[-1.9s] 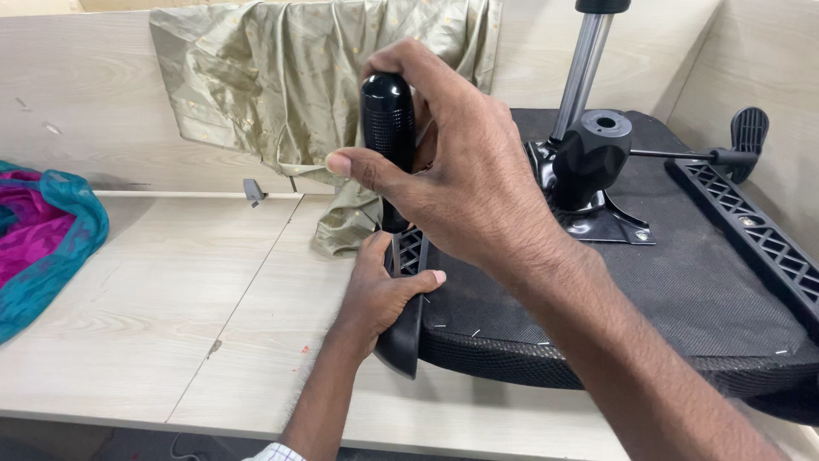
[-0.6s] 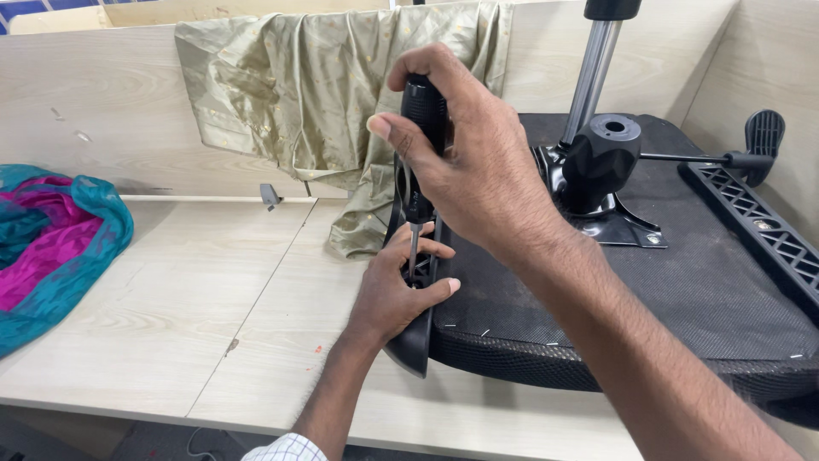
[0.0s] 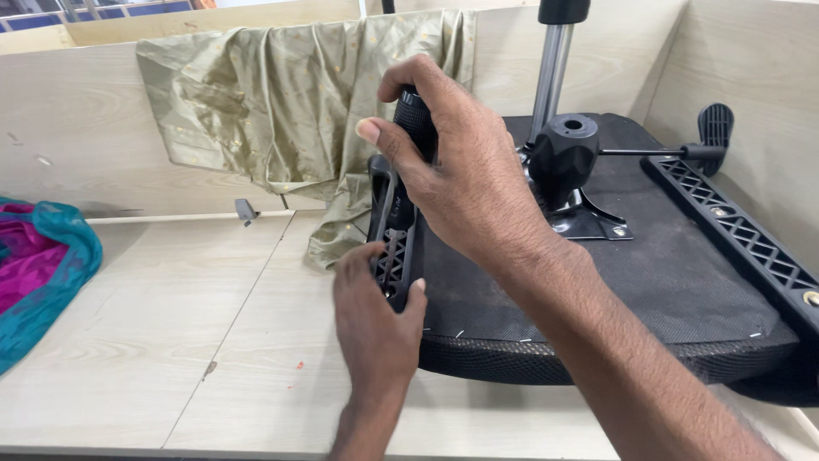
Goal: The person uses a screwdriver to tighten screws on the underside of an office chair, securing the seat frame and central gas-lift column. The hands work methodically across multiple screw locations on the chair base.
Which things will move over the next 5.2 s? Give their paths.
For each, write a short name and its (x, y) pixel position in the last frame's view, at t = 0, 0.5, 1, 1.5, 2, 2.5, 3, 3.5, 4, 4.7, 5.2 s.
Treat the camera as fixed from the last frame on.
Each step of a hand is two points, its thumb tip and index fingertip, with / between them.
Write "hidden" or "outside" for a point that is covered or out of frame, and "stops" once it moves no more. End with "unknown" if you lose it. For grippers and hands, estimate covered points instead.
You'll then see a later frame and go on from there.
black-handled screwdriver: (404, 186) (413, 190) (396, 182) (394, 188) (374, 189) (391, 187) (484, 156) (766, 83) outside outside outside
left hand: (421, 282)/(379, 250) (438, 316)/(382, 276) (419, 294)/(389, 257) (426, 295)/(402, 267) (433, 288)/(406, 262) (428, 287)/(403, 259) (434, 286)/(408, 259) (627, 309)/(567, 244) outside/(754, 251) (694, 327)/(638, 326) (711, 315)/(690, 329)
right hand: (372, 132)/(390, 107) (380, 132)/(396, 99) (383, 132)/(369, 72) (350, 135)/(360, 101) (341, 146)/(326, 83) (338, 161)/(378, 93) (464, 134)/(496, 40) (761, 44)/outside outside outside outside

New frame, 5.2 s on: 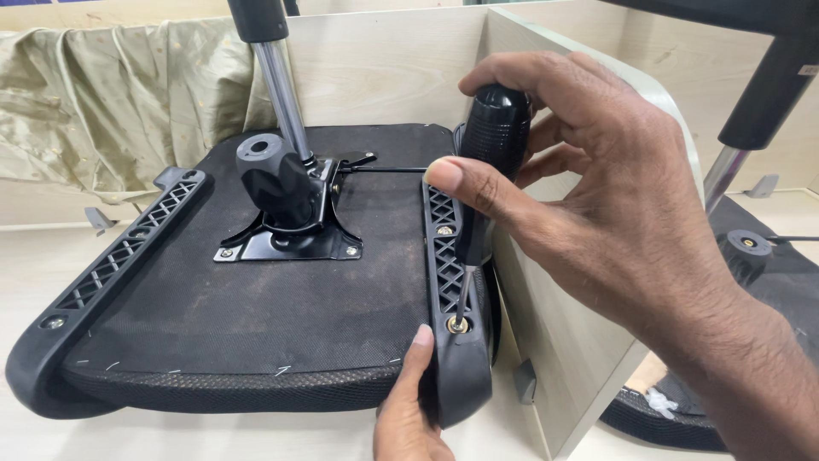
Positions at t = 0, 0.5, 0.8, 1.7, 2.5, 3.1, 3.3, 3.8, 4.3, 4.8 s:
black-handled screwdriver: (484, 195) (470, 199) (462, 196) (503, 204) (499, 223) (509, 185) (496, 178) (471, 186) (472, 192) (471, 197)
left hand: (426, 338)/(437, 348) (443, 332)/(444, 360) (443, 333)/(448, 358) (440, 341)/(452, 361) (443, 341)/(452, 360) (446, 337)/(454, 357) (445, 338)/(452, 358) (447, 337)/(443, 362) (517, 361)/(441, 280) (498, 356)/(468, 300)
right hand: (443, 179)/(471, 104) (460, 196)/(446, 118) (446, 179)/(435, 116) (469, 182)/(473, 165) (465, 127)/(517, 168) (464, 96)/(473, 165) (467, 91)/(463, 179) (460, 104)/(460, 142) (433, 147)/(463, 156) (434, 145)/(444, 149)

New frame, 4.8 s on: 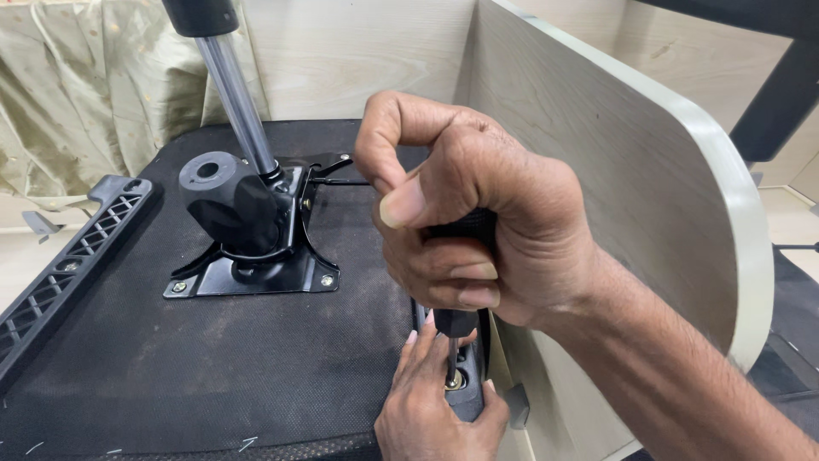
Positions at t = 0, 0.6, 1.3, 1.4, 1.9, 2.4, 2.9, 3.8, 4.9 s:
black-handled screwdriver: (457, 262) (469, 242) (442, 250) (432, 239) (452, 256) (446, 238) (432, 269) (470, 247) (436, 151)
left hand: (489, 389)/(456, 325) (488, 359)/(456, 337) (453, 344)/(451, 340) (452, 342)/(450, 340) (455, 342)/(457, 340) (452, 337)/(444, 332) (454, 343)/(453, 339) (484, 351)/(455, 316) (443, 263)/(424, 236)
right hand: (406, 193)/(420, 195) (437, 143)/(446, 156) (371, 125)/(419, 205) (345, 125)/(412, 191) (372, 123)/(423, 165) (440, 105)/(433, 144) (359, 159)/(410, 216) (444, 76)/(448, 131) (432, 17)/(420, 59)

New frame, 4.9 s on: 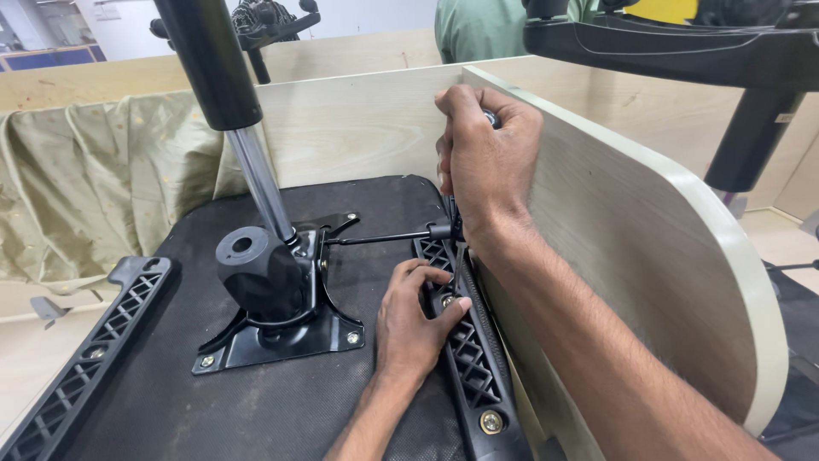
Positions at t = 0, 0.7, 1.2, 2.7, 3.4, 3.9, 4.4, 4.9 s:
black-handled screwdriver: (462, 202) (460, 204) (452, 196) (448, 194) (452, 194) (439, 191) (458, 187) (445, 182)
left hand: (468, 303)/(446, 279) (476, 307)/(456, 265) (474, 300)/(452, 276) (471, 299)/(447, 286) (472, 299)/(440, 289) (467, 289)/(444, 283) (466, 275)/(452, 278) (468, 272)/(455, 276)
right hand: (451, 92)/(443, 127) (443, 104)/(437, 137) (443, 95)/(444, 134) (424, 118)/(439, 150) (437, 111)/(447, 144) (419, 107)/(430, 145) (455, 86)/(441, 126) (419, 99)/(432, 137)

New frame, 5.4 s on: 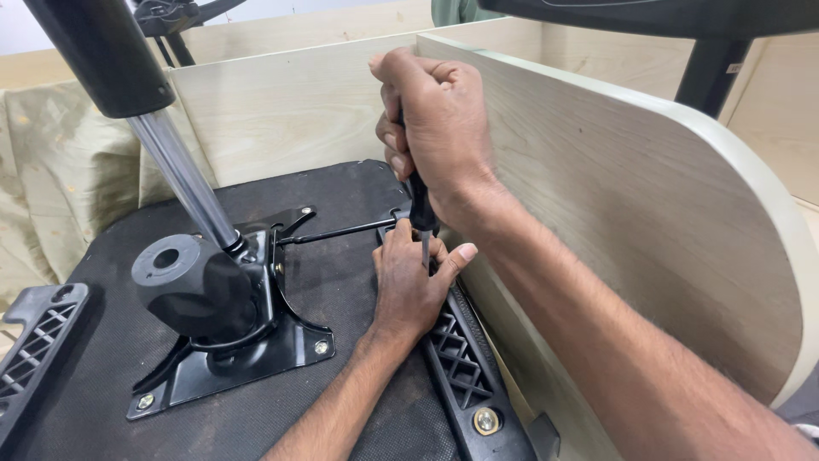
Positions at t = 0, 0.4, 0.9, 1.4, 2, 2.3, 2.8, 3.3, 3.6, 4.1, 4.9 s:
black-handled screwdriver: (420, 179) (411, 170) (414, 170) (436, 175) (419, 169) (432, 165) (419, 162) (400, 167) (432, 163) (413, 166) (420, 168)
left hand: (474, 255)/(444, 278) (450, 255)/(453, 267) (469, 264)/(461, 275) (467, 271)/(456, 279) (473, 276)/(453, 278) (452, 296)/(433, 275) (443, 301)/(420, 286) (444, 303)/(435, 284) (442, 288)/(424, 277) (437, 290)/(420, 283) (446, 304)/(432, 286)
right hand: (382, 59)/(396, 118) (382, 55)/(379, 95) (385, 77)/(365, 104) (419, 44)/(411, 89) (393, 114)/(393, 72) (404, 118)/(408, 64) (400, 155)/(384, 62) (364, 168)/(387, 66) (395, 152)/(441, 50) (416, 133)/(416, 54) (412, 147)/(414, 70)

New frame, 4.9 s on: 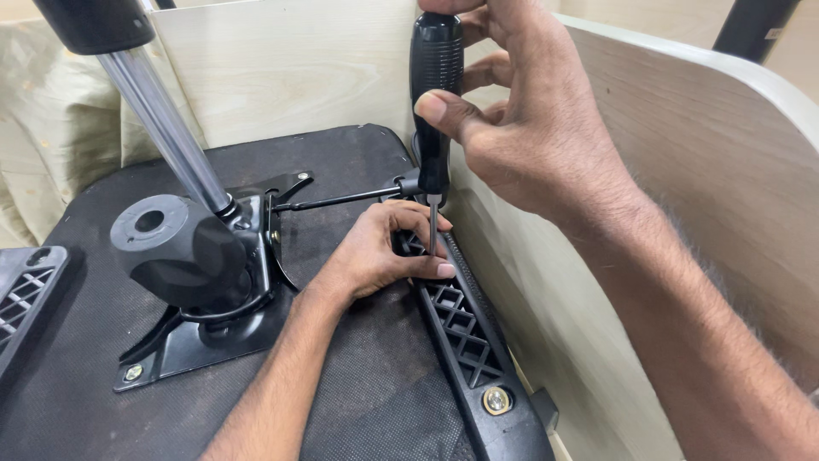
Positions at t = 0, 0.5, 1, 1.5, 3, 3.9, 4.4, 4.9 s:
black-handled screwdriver: (435, 128) (449, 132) (450, 129) (464, 131) (455, 129) (442, 136) (433, 136) (450, 132)
right hand: (427, 104)/(435, 8) (417, 102)/(460, 9) (437, 89)/(430, 9) (427, 94)/(456, 23) (411, 92)/(460, 7) (408, 97)/(401, 24) (372, 97)/(396, 39) (431, 83)/outside

